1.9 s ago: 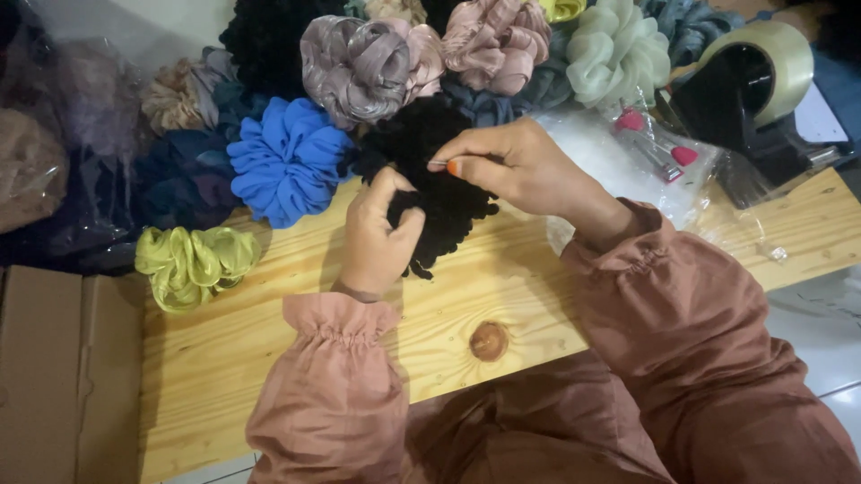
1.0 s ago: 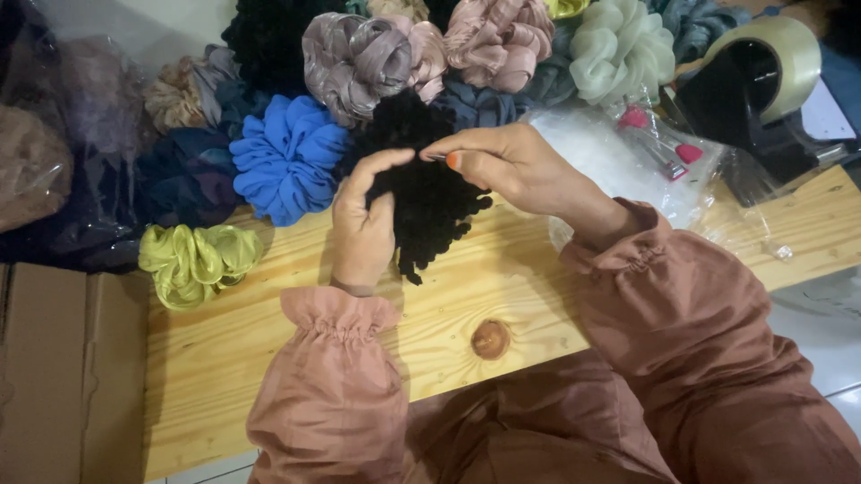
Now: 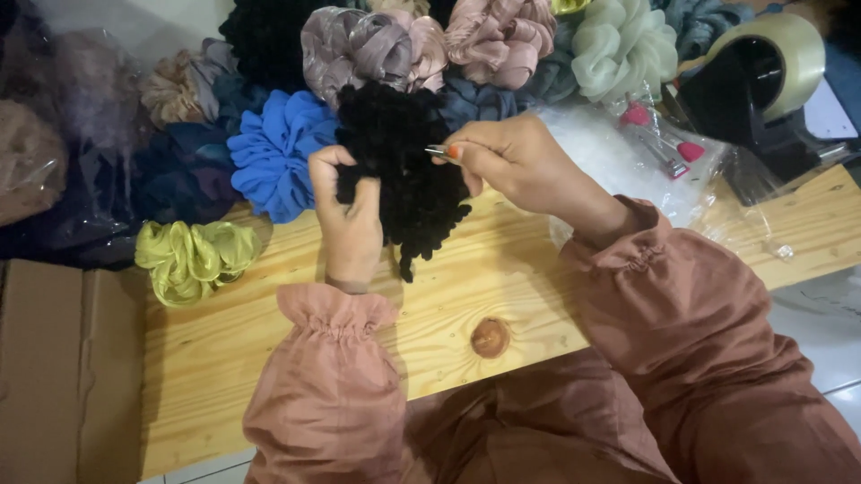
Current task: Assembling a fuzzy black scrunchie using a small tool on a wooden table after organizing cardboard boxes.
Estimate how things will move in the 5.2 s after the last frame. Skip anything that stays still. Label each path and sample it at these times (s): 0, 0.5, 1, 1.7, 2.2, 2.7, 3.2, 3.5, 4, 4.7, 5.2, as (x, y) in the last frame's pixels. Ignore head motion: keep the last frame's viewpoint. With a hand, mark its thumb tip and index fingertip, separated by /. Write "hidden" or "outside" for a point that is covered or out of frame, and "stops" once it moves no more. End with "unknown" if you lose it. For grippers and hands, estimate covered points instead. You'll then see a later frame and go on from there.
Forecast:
fuzzy black scrunchie: (404, 175) (406, 168) (409, 173) (412, 176) (412, 174) (414, 174) (411, 170) (409, 170) (414, 174) (418, 181) (426, 186)
small metal thread snips: (440, 151) (447, 133) (442, 160) (450, 137) (444, 145) (439, 166) (443, 149) (448, 143) (443, 154) stops
left hand: (367, 175)/(351, 159) (370, 183)/(373, 155) (396, 166)/(369, 169) (392, 185)/(387, 165) (409, 174)/(380, 176) (424, 187)/(395, 173) (400, 186)/(378, 168) (398, 189)/(385, 171) (412, 180)/(388, 181) (393, 193)/(371, 123) (397, 196)/(408, 184)
right hand: (457, 146)/(436, 160) (458, 132)/(449, 140) (452, 160)/(433, 162) (467, 140)/(452, 137) (454, 146)/(440, 146) (435, 166)/(422, 155) (449, 152)/(437, 152) (457, 144)/(437, 145) (454, 157)/(428, 152) (454, 156)/(439, 163) (462, 151)/(439, 152)

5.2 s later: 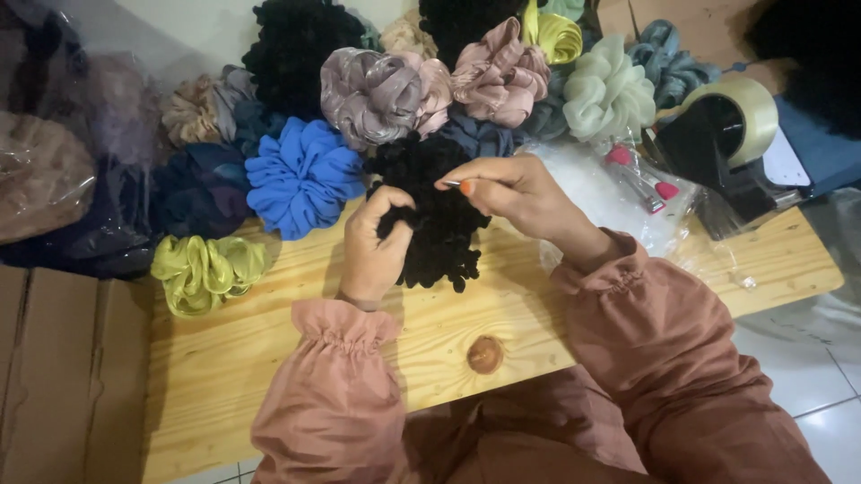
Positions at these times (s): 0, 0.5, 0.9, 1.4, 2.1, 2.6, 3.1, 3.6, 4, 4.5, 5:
fuzzy black scrunchie: (430, 211) (435, 213) (436, 215) (431, 210) (415, 188) (415, 197) (414, 198) (413, 195) (409, 192) (412, 195) (419, 199)
small metal thread snips: (455, 183) (457, 189) (450, 197) (452, 191) (451, 206) (444, 208) (442, 204) (439, 201) (442, 199) (439, 223) (445, 203)
left hand: (403, 219)/(414, 208) (442, 219)/(416, 222) (446, 221)/(418, 221) (429, 203)/(393, 176) (403, 214)/(379, 177) (394, 186)/(372, 184) (380, 178)/(369, 176) (415, 198)/(370, 170) (394, 208)/(365, 171) (398, 190)/(377, 175) (410, 214)/(392, 178)
right hand: (467, 183)/(446, 183) (466, 190)/(447, 195) (457, 196)/(439, 193) (460, 193)/(445, 188) (449, 210)/(433, 198) (449, 210)/(429, 204) (450, 205)/(433, 198) (447, 202)/(434, 196) (448, 195)/(434, 197) (445, 221)/(417, 206) (458, 204)/(439, 201)

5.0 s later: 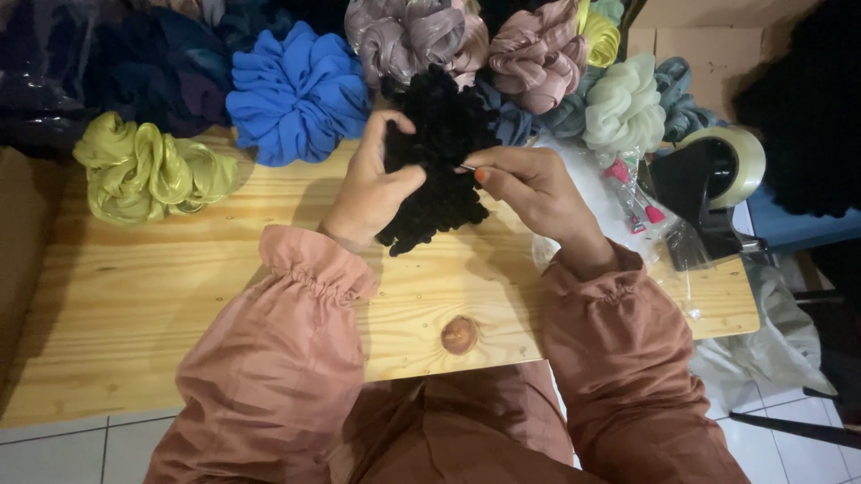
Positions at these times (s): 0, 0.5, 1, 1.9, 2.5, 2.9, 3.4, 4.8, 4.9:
small metal thread snips: (470, 167) (469, 186) (472, 167) (493, 152) (478, 166) (478, 168) (492, 155) (473, 167) (474, 169)
left hand: (420, 171)/(411, 125) (433, 150)/(400, 123) (440, 179)/(420, 130) (405, 158)/(399, 118) (422, 155)/(397, 141) (414, 164)/(396, 136) (424, 171)/(410, 132) (437, 175)/(423, 144) (435, 173)/(421, 143)
right hand: (483, 171)/(462, 163) (473, 187)/(454, 175) (487, 175)/(466, 157) (502, 158)/(478, 145) (490, 173)/(467, 159) (492, 170)/(473, 159) (507, 158)/(483, 146) (488, 171)/(469, 164) (486, 176)/(468, 164)

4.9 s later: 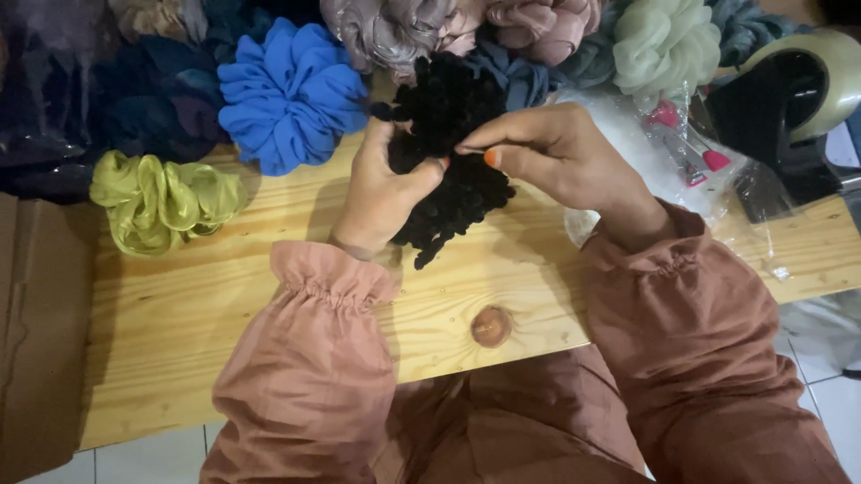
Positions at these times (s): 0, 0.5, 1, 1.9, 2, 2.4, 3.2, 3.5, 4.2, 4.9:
fuzzy black scrunchie: (447, 153) (454, 157) (452, 164) (462, 166) (459, 165) (456, 163) (456, 162) (448, 156) (432, 148) (432, 100)
small metal thread snips: (475, 149) (478, 149) (471, 163) (481, 153) (486, 142) (499, 121) (490, 122) (495, 119) (504, 83) outside
left hand: (439, 159)/(419, 129) (458, 171)/(427, 118) (459, 172)/(420, 118) (462, 168)/(429, 103) (455, 162)/(422, 103) (452, 160)/(413, 141) (442, 167)/(420, 79) (429, 160)/(415, 124) (415, 141)/(389, 121) (424, 87)/(394, 60)
right hand: (489, 154)/(467, 145) (483, 153)/(464, 147) (485, 160)/(463, 148) (493, 148)/(470, 147) (498, 144)/(475, 141) (512, 124)/(489, 120) (509, 125)/(484, 128) (509, 118)/(481, 118) (510, 85)/(500, 72) outside

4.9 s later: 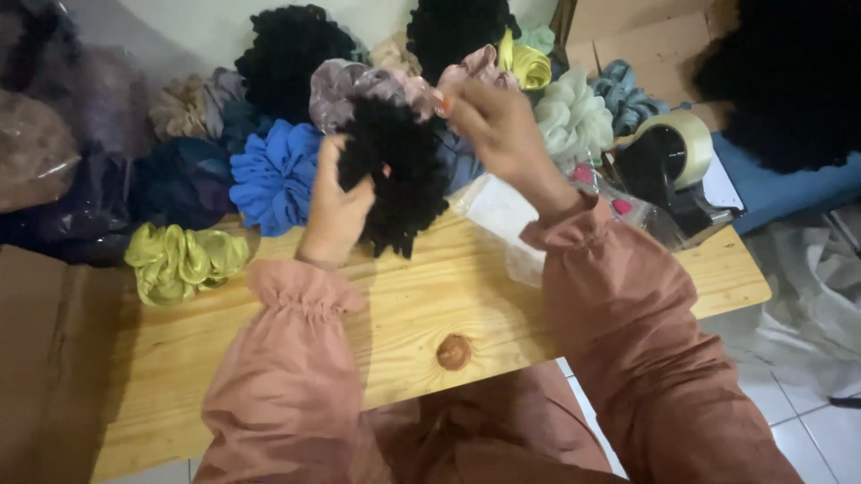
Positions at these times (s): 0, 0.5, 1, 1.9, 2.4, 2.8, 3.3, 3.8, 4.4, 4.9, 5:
fuzzy black scrunchie: (393, 172) (396, 200) (395, 200) (394, 198) (399, 195) stops
small metal thread snips: (436, 97) (411, 193) (421, 177) (417, 207) (422, 192) (421, 206) (429, 179) (429, 181) (426, 190) stops
left hand: (386, 164)/(363, 147) (406, 192)/(385, 174) (382, 178)/(388, 183) (390, 178)/(387, 184) (402, 203)/(383, 175) (390, 202)/(379, 166) (397, 208)/(399, 186) (421, 225)/(418, 210) (414, 222)/(411, 208) (401, 189)/(385, 214) (406, 196)/(385, 212)
right hand: (451, 101)/(441, 103) (419, 193)/(404, 190) (434, 183)/(414, 168) (423, 204)/(406, 195) (434, 193)/(414, 183) (429, 203)/(408, 187) (439, 183)/(416, 162) (437, 183)/(420, 179) (436, 189)/(419, 189) stops

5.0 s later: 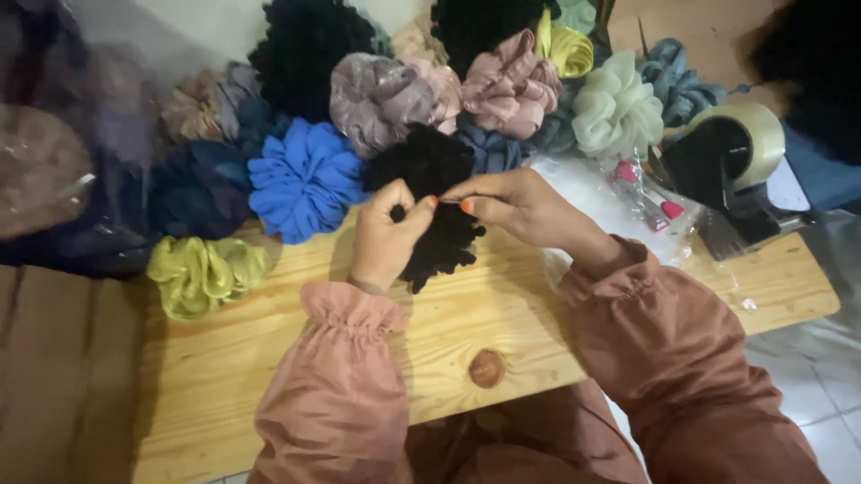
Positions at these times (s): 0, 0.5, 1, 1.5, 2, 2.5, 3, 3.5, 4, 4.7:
small metal thread snips: (453, 200) (465, 178) (460, 177) (451, 198) (455, 192) (459, 197) (464, 191) (468, 188) (466, 198) (469, 183)
left hand: (433, 200)/(410, 217) (420, 197)/(405, 168) (426, 206)/(420, 198) (424, 190)/(404, 179) (421, 192)/(414, 194) (427, 203)/(411, 200) (432, 212)/(415, 195) (412, 207)/(432, 184) (422, 199)/(395, 199) (409, 203)/(392, 194)
right hand: (466, 203)/(447, 197) (472, 180)/(453, 170) (473, 184)/(452, 160) (461, 205)/(443, 193) (470, 194)/(444, 168) (470, 198)/(444, 181) (474, 187)/(452, 185) (478, 183)/(461, 186) (472, 201)/(451, 194) (479, 183)/(455, 186)

